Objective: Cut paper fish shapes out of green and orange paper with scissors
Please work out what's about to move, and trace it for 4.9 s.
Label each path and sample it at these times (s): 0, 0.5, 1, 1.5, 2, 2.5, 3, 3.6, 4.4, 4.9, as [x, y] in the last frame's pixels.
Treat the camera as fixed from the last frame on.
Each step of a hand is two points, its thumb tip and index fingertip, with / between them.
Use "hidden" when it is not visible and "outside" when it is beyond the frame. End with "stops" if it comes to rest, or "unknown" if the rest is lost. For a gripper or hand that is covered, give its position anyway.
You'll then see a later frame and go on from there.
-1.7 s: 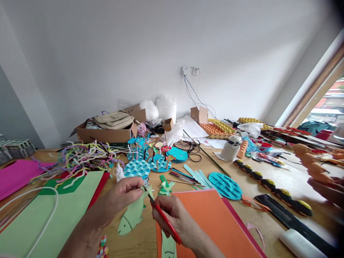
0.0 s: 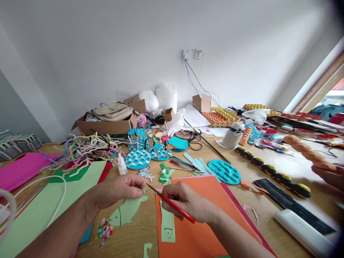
red-handled scissors: [169, 201] [162, 190] [174, 188] [144, 181] [171, 176] [181, 188] [167, 205] [166, 202] [165, 160] [165, 165]
light green paper fish cutout: [127, 210] [145, 213] [168, 202] [139, 197] [132, 193] stops
light green paper rectangle with fish drawing: [168, 223] [168, 223] [168, 223] [168, 223] [168, 223] [168, 223] [168, 223] [168, 223] [145, 174] [148, 181]
left hand: [142, 197]/[138, 198] [155, 193]/[150, 194] [141, 253]/[154, 245] outside [144, 221]/[147, 228] [170, 169]/[169, 164] [162, 191]/[161, 199] [152, 211]/[156, 213] [147, 176]/[142, 178] [154, 182]/[156, 177]
right hand: [159, 204]/[173, 210] [150, 202]/[156, 191] [174, 197]/[177, 192] [143, 187]/[144, 182] [166, 178]/[167, 177] [181, 192]/[182, 191] [175, 215]/[167, 201] [173, 211]/[169, 203] [150, 172]/[160, 164] [161, 167]/[163, 169]

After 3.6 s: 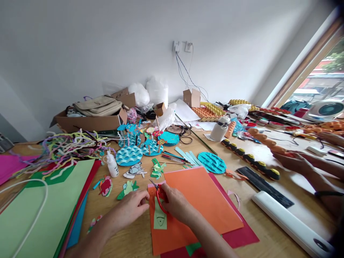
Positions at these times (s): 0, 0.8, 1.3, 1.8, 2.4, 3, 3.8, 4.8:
red-handled scissors: [159, 196] [157, 156] [158, 160] [167, 158] [141, 175] [153, 162] [136, 183] [137, 184]
light green paper rectangle with fish drawing: [160, 214] [137, 171] [140, 178] [136, 179] [108, 168] [125, 162] [95, 157] [99, 156]
left hand: [146, 205]/[149, 207] [139, 173]/[134, 175] [146, 178]/[148, 173] [142, 174]/[137, 182] [113, 157]/[113, 153] [132, 164]/[130, 175] [119, 156]/[121, 169] [121, 157]/[123, 171]
right hand: [166, 203]/[161, 196] [142, 169]/[152, 160] [153, 163]/[156, 165] [158, 160]/[161, 160] [123, 186]/[135, 178] [139, 170]/[147, 164] [127, 183]/[135, 191] [126, 184]/[133, 191]

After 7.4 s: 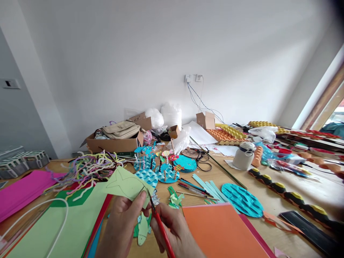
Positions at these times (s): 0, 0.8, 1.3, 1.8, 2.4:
left hand: [143, 189]/[138, 208] [143, 188]/[137, 206] [143, 190]/[139, 206] [142, 191]/[132, 210] [143, 191]/[130, 210]
right hand: [150, 221]/[151, 230] [147, 216]/[155, 229] [148, 221]/[155, 232] [146, 218]/[159, 230] [146, 220]/[155, 234]

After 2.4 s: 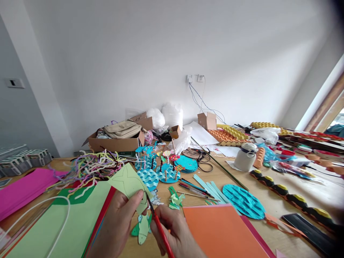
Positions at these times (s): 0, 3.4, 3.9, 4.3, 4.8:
light green paper rectangle with fish drawing: [130, 185] [135, 188] [135, 189] stops
left hand: [144, 190]/[131, 208] [146, 192]/[144, 198] [145, 195]/[140, 202] [143, 192]/[138, 201] [144, 188]/[136, 202]

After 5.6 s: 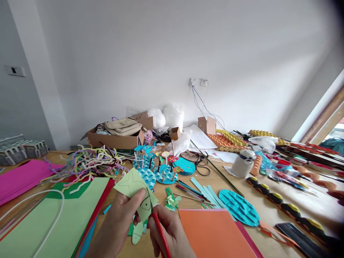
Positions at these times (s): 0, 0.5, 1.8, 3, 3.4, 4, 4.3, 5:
left hand: [148, 189]/[138, 206] [145, 188]/[139, 204] [146, 192]/[136, 202] [145, 192]/[142, 198] [146, 192]/[145, 199] [144, 191]/[137, 200] [147, 194]/[145, 198] unknown
right hand: [143, 214]/[149, 231] [142, 212]/[151, 232] [144, 221]/[155, 235] [148, 223]/[155, 235] [147, 218]/[155, 234] [145, 217]/[155, 233] stops

